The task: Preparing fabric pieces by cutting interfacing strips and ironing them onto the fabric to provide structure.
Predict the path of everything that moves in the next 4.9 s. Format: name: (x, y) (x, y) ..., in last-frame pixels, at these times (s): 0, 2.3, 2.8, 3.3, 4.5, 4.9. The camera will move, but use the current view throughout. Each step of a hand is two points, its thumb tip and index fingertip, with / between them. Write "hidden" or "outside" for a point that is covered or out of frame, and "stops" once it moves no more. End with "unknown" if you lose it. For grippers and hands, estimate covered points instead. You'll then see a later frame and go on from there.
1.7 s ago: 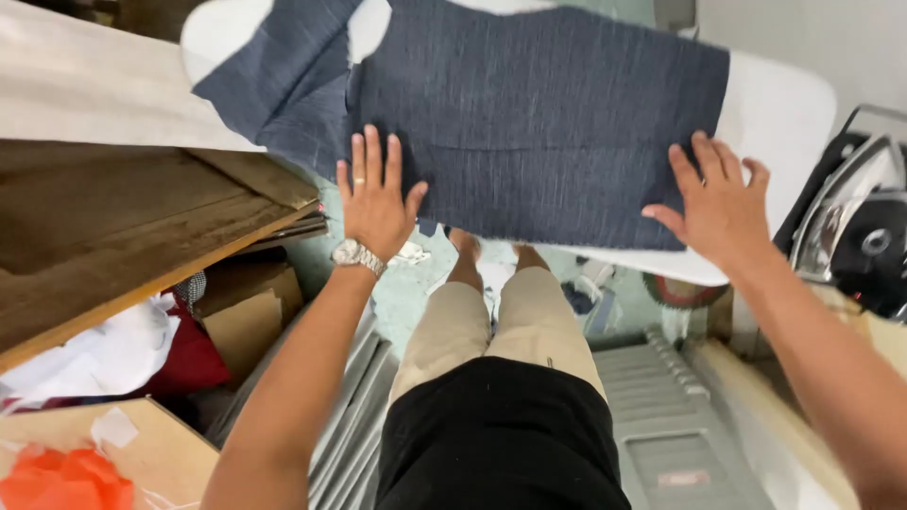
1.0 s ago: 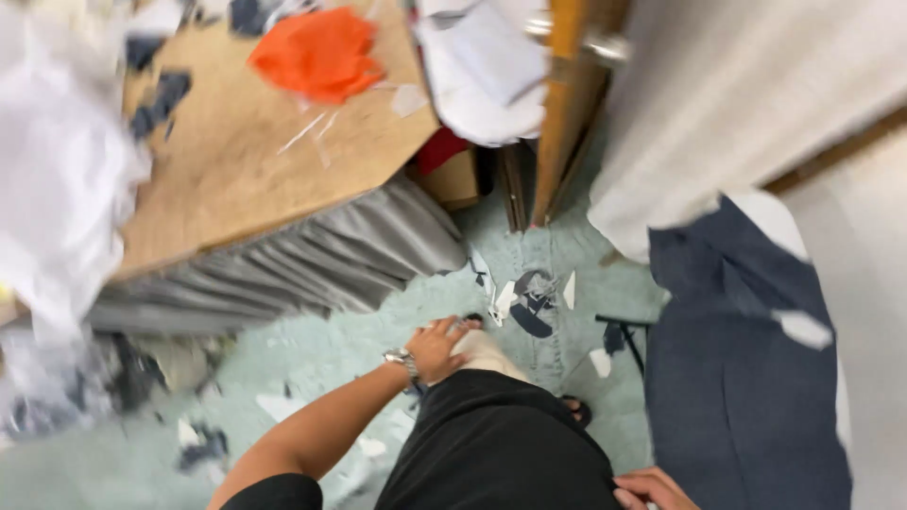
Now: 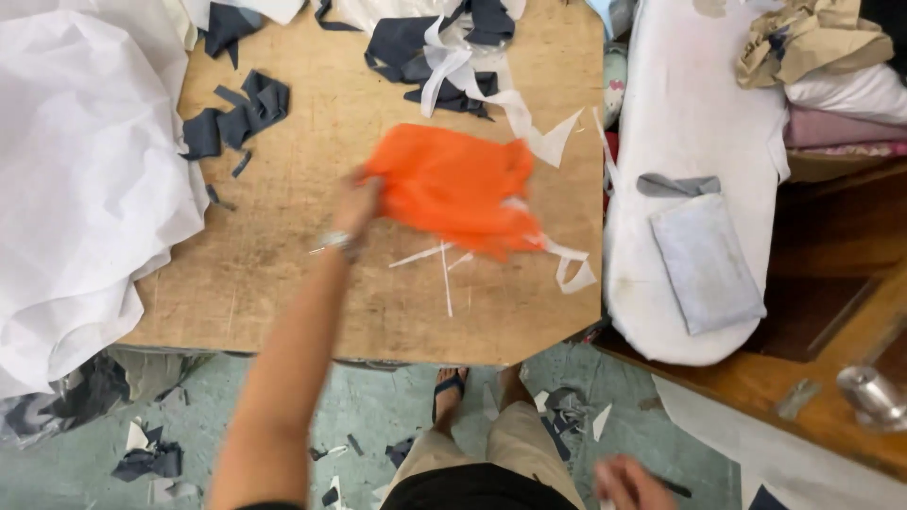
right hand: (604, 430)/(598, 453) outside unknown

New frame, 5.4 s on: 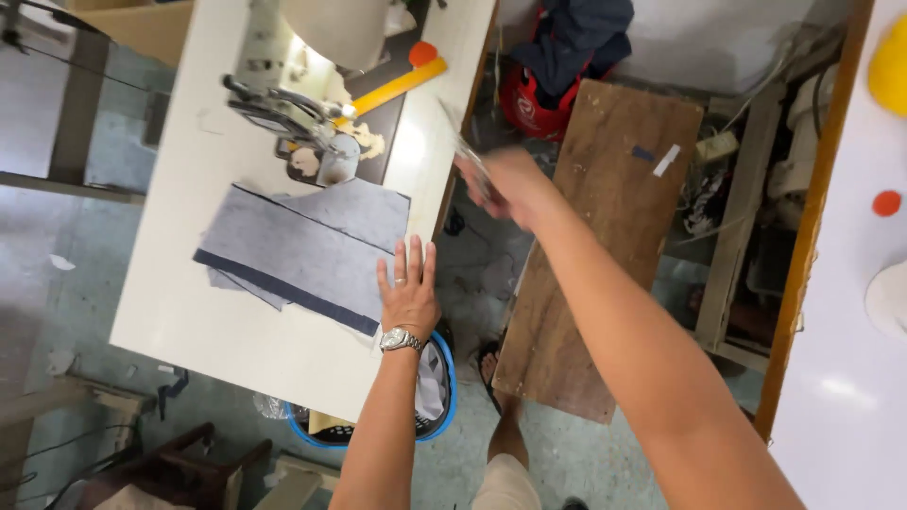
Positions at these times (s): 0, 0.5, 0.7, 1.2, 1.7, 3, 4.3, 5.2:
metal scissors: (471, 156) outside outside outside outside outside outside outside
left hand: (424, 290)/(432, 244) (520, 360)/(515, 300) outside outside outside outside outside outside
right hand: (454, 165)/(464, 178) outside outside outside outside outside outside outside

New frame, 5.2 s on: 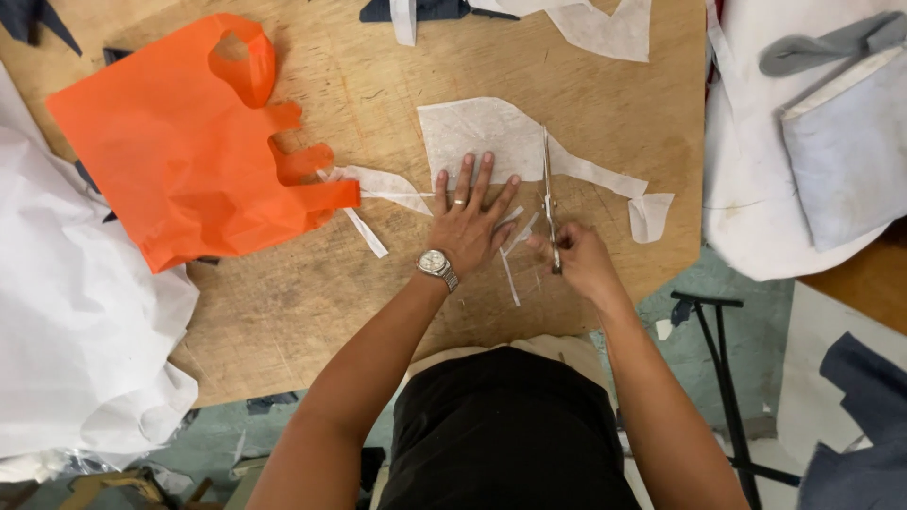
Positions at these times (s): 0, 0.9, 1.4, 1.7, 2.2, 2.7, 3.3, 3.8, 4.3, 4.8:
metal scissors: (548, 205) (596, 122) (596, 122) (596, 122) (596, 122) (596, 122) (596, 122) (604, 151) (635, 165) (608, 162)
white interfacing strip: (479, 139) (483, 132) (478, 103) (473, 107) (482, 109) (485, 106) (487, 103) (501, 108) (515, 113) (531, 119)
left hand: (514, 225)/(518, 178) (469, 189)/(467, 179) (464, 141)/(461, 109) (519, 199)/(507, 145) (516, 199)/(501, 146) (520, 203)/(512, 149) (525, 205)/(512, 151) (497, 161)/(518, 144) (479, 154)/(510, 140) (456, 157)/(507, 145)
right hand: (525, 243)/(546, 247) (527, 169)/(534, 165) (528, 148)/(536, 135) (526, 153)/(531, 142) (528, 147)/(540, 140) (538, 146)/(546, 135) (527, 143)/(534, 135) (607, 210)/(617, 192) (654, 207)/(664, 187) (645, 180)/(652, 156)

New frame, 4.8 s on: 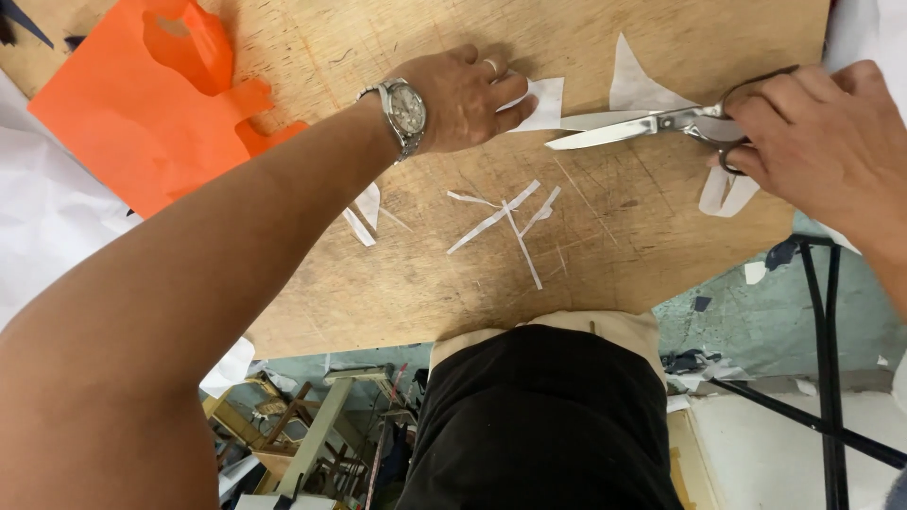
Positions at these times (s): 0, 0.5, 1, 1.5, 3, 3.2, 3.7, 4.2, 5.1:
metal scissors: (666, 123) (609, 118) (531, 135) (630, 236) (582, 179) (573, 173) (545, 148) (522, 124) (603, 137)
white interfacing strip: (522, 105) (533, 107) (526, 107) (492, 107) (483, 107) (484, 106) (476, 109) (478, 107) (457, 247)
left hand: (464, 125)/(529, 103) (466, 118)/(532, 102) (471, 118)/(537, 100) (493, 146)/(506, 116) (516, 153)/(485, 113) (517, 154)/(486, 114) (516, 156)/(481, 109) (520, 156)/(484, 109) (450, 271)/(448, 256)
right hand: (726, 139)/(740, 105) (659, 145)/(668, 101) (579, 141)/(605, 144) (638, 281)/(650, 261) (592, 234)/(640, 223) (582, 230)/(630, 221) (547, 208)/(598, 193) (517, 184)/(569, 172) (609, 224)/(617, 184)

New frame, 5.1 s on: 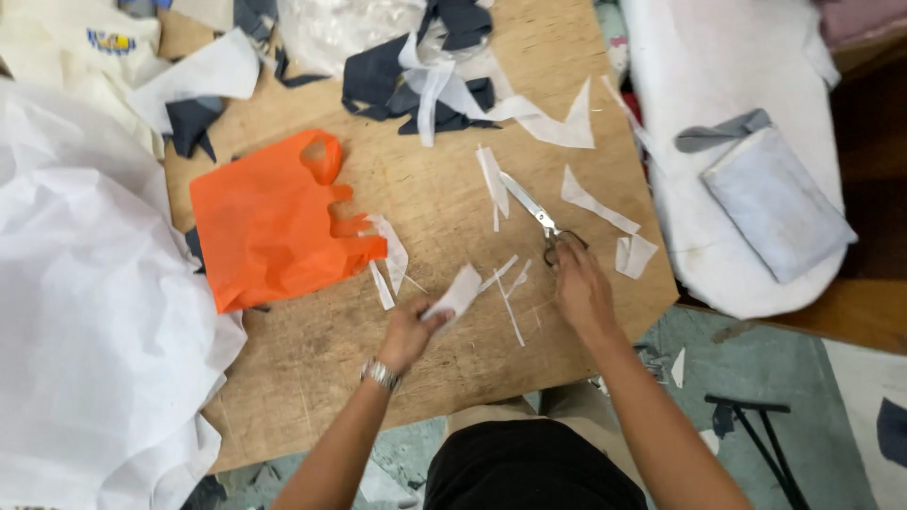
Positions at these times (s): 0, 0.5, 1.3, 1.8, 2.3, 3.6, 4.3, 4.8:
dark blue fabric piece: (893, 429) (893, 429) (893, 429) (893, 429) (893, 429) outside outside outside
metal scissors: (546, 222) (537, 203) stops
white interfacing strip: (455, 296) (685, 481) outside outside outside outside outside outside
left hand: (449, 313)/(447, 308) (679, 474)/(670, 472) outside outside outside outside outside outside
right hand: (557, 263)/(557, 241) (709, 482)/(693, 480) outside outside outside outside outside outside

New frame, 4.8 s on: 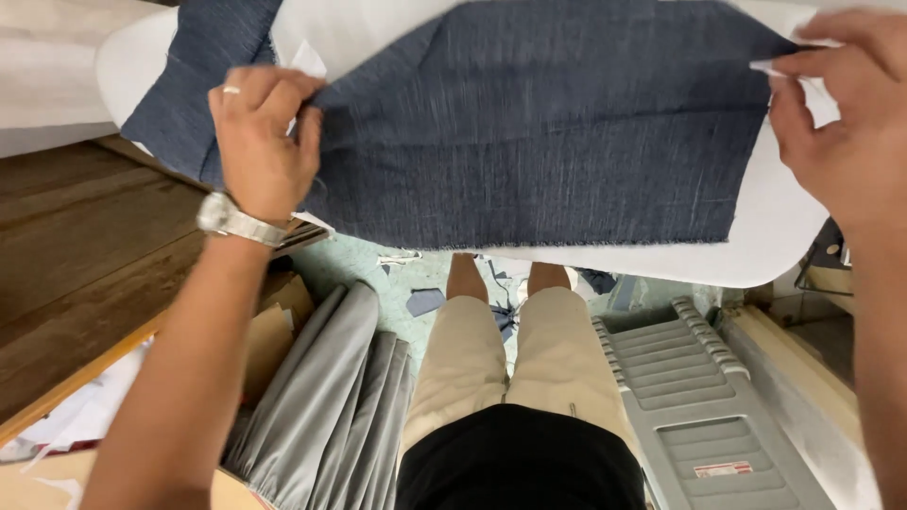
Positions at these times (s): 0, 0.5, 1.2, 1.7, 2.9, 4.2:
dark blue fabric piece: (496, 135) (496, 107) stops
white interfacing strip: (801, 88) (750, 186) (575, 224) (565, 150) (558, 139) (545, 142)
left hand: (310, 107)/(320, 88) (448, 184)/(417, 117) (563, 157)/(573, 137) (557, 89)/(569, 79) (556, 78)/(592, 57) (532, 134)/(513, 82)
right hand: (778, 79)/(782, 63) (707, 207)/(712, 205) (574, 203)/(595, 171) (570, 194)/(571, 191) (562, 197)/(554, 191) (556, 70)/(561, 71)

